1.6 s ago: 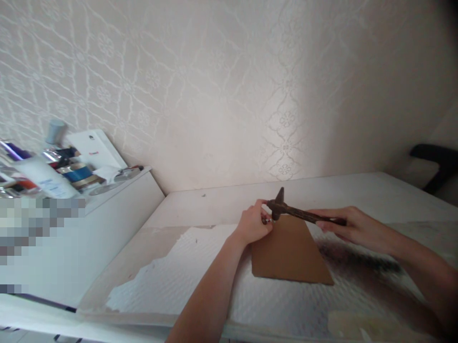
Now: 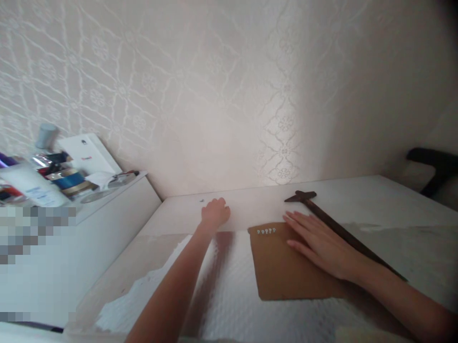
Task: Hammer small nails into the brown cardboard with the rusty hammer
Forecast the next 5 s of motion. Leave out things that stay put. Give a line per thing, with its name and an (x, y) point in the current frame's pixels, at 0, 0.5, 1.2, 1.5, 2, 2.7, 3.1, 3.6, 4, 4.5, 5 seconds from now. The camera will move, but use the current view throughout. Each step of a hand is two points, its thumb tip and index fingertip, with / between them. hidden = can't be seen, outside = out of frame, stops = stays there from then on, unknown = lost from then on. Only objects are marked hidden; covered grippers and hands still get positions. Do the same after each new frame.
rusty hammer: (332, 224) (332, 224) (332, 224) (332, 224) (332, 224) (332, 224) (332, 224) (327, 220) (337, 214) (333, 206) (321, 222)
small silver nail: (203, 200) (201, 197) (204, 198) (202, 194) (252, 198) (279, 223) (279, 224) (280, 225) stops
left hand: (225, 208)/(225, 205) (199, 196)/(199, 194) (202, 199)/(203, 199) (201, 196)/(203, 196) (251, 199)/(253, 199) (274, 223)/(282, 222) (275, 225)/(283, 223) (275, 226)/(281, 226) (275, 227)/(279, 223) (275, 227)/(276, 214) (276, 228)/(274, 213)
right hand: (290, 242)/(282, 220) (283, 240)/(280, 223) (285, 238)/(280, 224) (286, 239)/(280, 224) (291, 234)/(283, 220) (293, 237)/(282, 224) (293, 237)/(283, 224) (314, 216)/(310, 202) (336, 219)/(326, 198) (335, 214)/(322, 202) (318, 228)/(303, 213)

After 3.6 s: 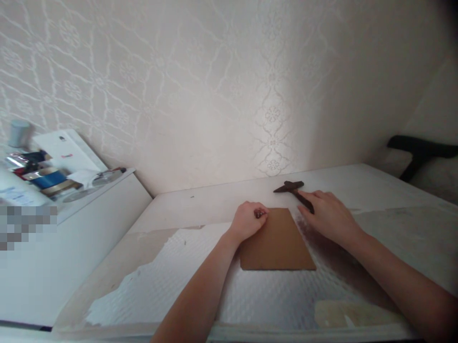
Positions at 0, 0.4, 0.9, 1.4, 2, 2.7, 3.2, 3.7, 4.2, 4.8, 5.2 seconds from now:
rusty hammer: (312, 208) (322, 201) (317, 194) (305, 209) stops
left hand: (264, 216)/(269, 216) (263, 217)/(267, 213) (264, 217)/(265, 204) (264, 217)/(262, 204) (264, 217)/(262, 206) (264, 218)/(262, 207) (264, 218)/(263, 206) (263, 219)/(263, 207) stops
right hand: (300, 205)/(296, 192) (320, 206)/(311, 187) (318, 201)/(307, 190) (302, 214)/(288, 201) stops

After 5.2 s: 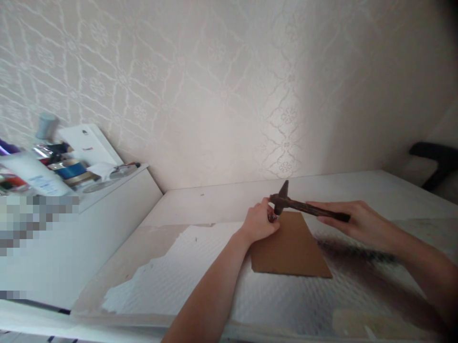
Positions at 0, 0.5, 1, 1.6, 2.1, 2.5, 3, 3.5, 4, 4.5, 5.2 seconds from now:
rusty hammer: (321, 212) (320, 214) (319, 215) (328, 199) (338, 207) (343, 214) (343, 214) (343, 214) (343, 214) (343, 214) (340, 210)
small silver nail: (203, 194) (203, 194) (203, 194) (203, 194) (203, 194) (203, 194) (200, 193) (253, 189) (280, 209) (281, 214) (283, 217)
left hand: (275, 223)/(274, 212) (275, 223)/(275, 211) (275, 223)/(275, 210) (258, 205)/(259, 192) (229, 196)/(233, 195) (193, 195)/(198, 193) (201, 195)/(203, 196) (253, 189)/(257, 190) (277, 210)/(282, 209) (277, 216)/(282, 214) (279, 219)/(282, 219)
right hand: (318, 218)/(302, 205) (317, 219)/(301, 206) (317, 219)/(301, 205) (328, 203)/(320, 191) (337, 207)/(331, 199) (294, 220)/(288, 199) (285, 226)/(278, 210) (286, 226)/(281, 203) (290, 224)/(284, 202) (290, 226)/(284, 203) (321, 204)/(322, 187)

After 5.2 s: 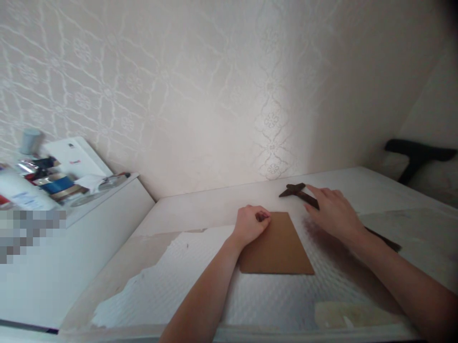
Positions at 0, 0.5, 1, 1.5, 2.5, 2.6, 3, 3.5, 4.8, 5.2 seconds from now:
rusty hammer: (325, 208) (329, 204) (317, 195) (310, 205) (307, 207) stops
left hand: (268, 220)/(271, 220) (269, 220)/(270, 219) (269, 221)/(269, 219) (269, 221)/(268, 210) stops
right hand: (306, 203)/(306, 186) (325, 205)/(314, 189) (315, 200)/(309, 197) (307, 209)/(299, 204) (303, 213)/(292, 208) stops

